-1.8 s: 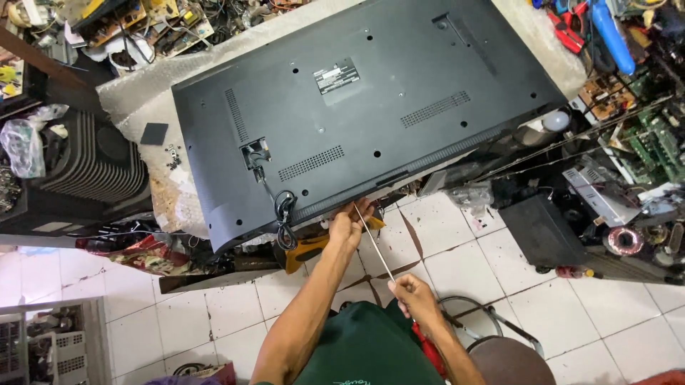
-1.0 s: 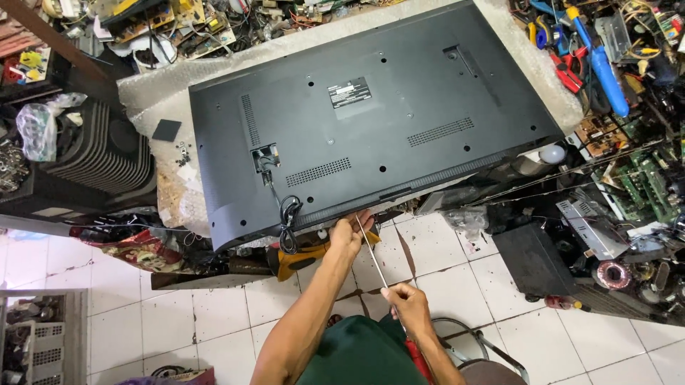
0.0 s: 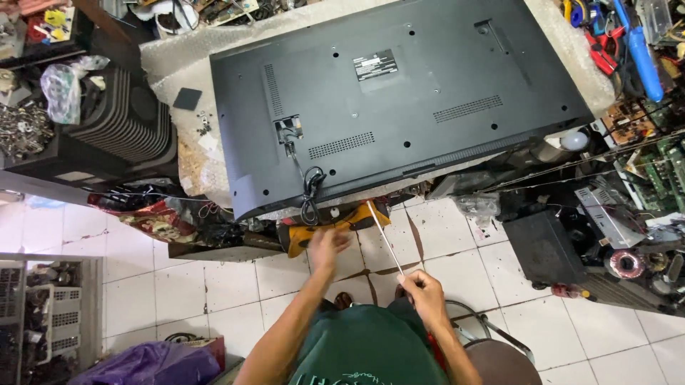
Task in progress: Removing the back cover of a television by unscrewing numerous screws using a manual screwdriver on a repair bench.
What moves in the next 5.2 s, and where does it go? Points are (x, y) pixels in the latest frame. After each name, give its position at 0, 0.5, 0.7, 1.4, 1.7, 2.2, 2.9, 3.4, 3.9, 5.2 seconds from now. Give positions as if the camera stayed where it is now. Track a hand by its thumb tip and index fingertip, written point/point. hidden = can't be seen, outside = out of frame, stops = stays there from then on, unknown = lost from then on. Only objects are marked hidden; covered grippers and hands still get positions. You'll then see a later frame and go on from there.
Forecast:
long red-handled screwdriver: (407, 283) (373, 287) (371, 287) (367, 275) (364, 275) (355, 281) (350, 291) (352, 286) (350, 272) (345, 284)
left hand: (334, 231)/(330, 225) (201, 155)/(202, 163) (204, 134)/(202, 138) (309, 228)/(317, 227) (327, 205)/(330, 205) (332, 208)/(329, 206) (330, 205)/(329, 207) (320, 214)/(324, 226) (282, 177)/(279, 162) (327, 207)/(329, 202)
right hand: (400, 278)/(405, 291) (368, 286)/(377, 299) (366, 286)/(374, 299) (354, 264)/(357, 270) (354, 265)/(355, 272) (349, 266)/(346, 275) (369, 330)/(355, 319) (358, 326)/(351, 314) (352, 323)/(365, 307) (347, 293)/(340, 301)

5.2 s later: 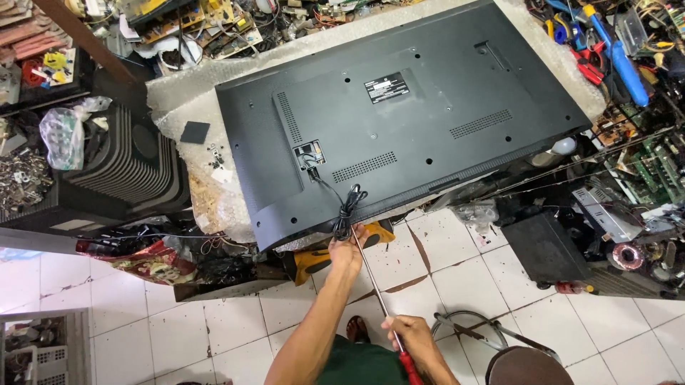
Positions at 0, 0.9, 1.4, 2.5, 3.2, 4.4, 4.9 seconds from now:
left hand: (350, 232)/(351, 226) (345, 237)/(349, 226) (341, 236)/(352, 223) (340, 221)/(345, 218) stops
right hand: (388, 320)/(381, 329) (375, 305)/(389, 314) (376, 302)/(387, 311) (387, 305)/(387, 304) (383, 303)/(383, 305) (383, 299)/(378, 304) (374, 290)/(377, 298)

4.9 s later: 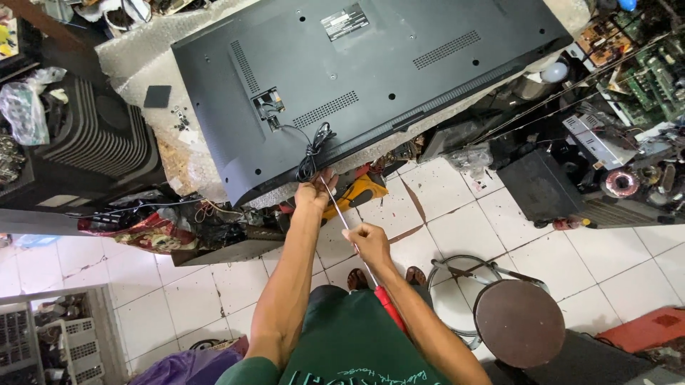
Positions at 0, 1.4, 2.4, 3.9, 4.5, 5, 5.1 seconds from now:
long red-handled screwdriver: (358, 248) (385, 243) (533, 111) outside outside outside outside
left hand: (313, 174)/(318, 170) (323, 177)/(320, 175) (182, 132)/(183, 147) (315, 127)/(290, 100) (253, 148)/(229, 155) (236, 171)/(215, 177) (235, 175)/(215, 179)
right hand: (344, 233)/(348, 241) (373, 234)/(381, 241) (526, 145)/(523, 134) (521, 80)/(512, 16) (538, 9)/outside (568, 18)/(589, 5) (562, 7)/outside

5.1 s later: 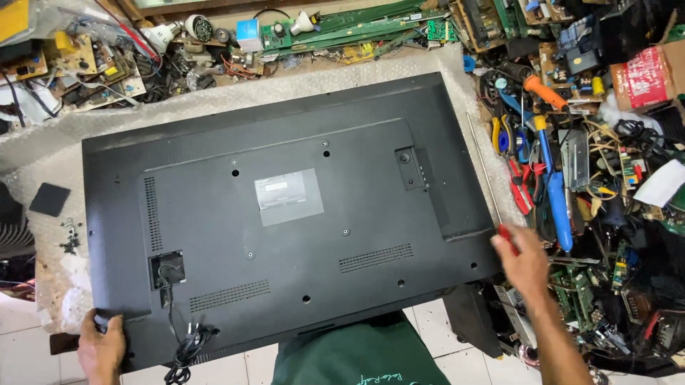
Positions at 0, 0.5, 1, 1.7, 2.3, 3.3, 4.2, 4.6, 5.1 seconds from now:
long red-handled screwdriver: (488, 186) (487, 183) (541, 193) (605, 135) (549, 133) (538, 139) (494, 174) (504, 150) (500, 143)
left hand: (116, 317)/(95, 311) (109, 323)/(94, 312) (199, 194)/(190, 179) (488, 172)/(487, 172) (463, 177)/(454, 174) (465, 177)/(442, 177) (440, 178)/(460, 172) (459, 178)/(460, 182) (482, 180)/(478, 168)
right hand: (496, 239)/(503, 223) (478, 234)/(475, 230) (575, 227)/(582, 222) outside (651, 102)/(579, 80) (662, 67)/(540, 107) (477, 177)/(477, 171) (497, 152)/(487, 139) (487, 151)/(484, 143)

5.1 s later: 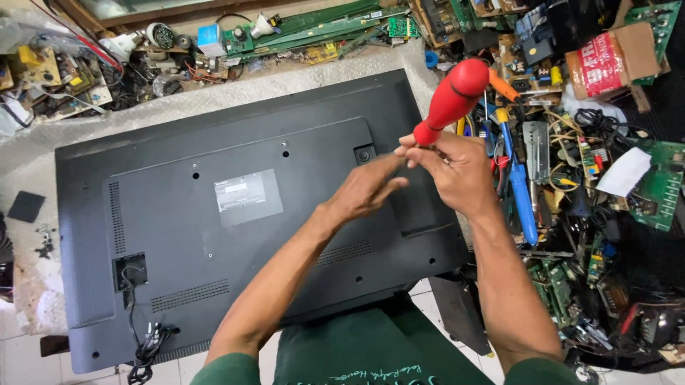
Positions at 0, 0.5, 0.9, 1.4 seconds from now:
long red-handled screwdriver: (422, 139) (424, 138) (448, 131) (579, 97)
left hand: (413, 177)/(410, 166) (404, 176)/(399, 176) (374, 186)/(383, 165) (365, 184)/(366, 178)
right hand: (405, 147)/(402, 140) (395, 155)/(396, 150) (414, 152)/(410, 141) (516, 127)/(505, 118)

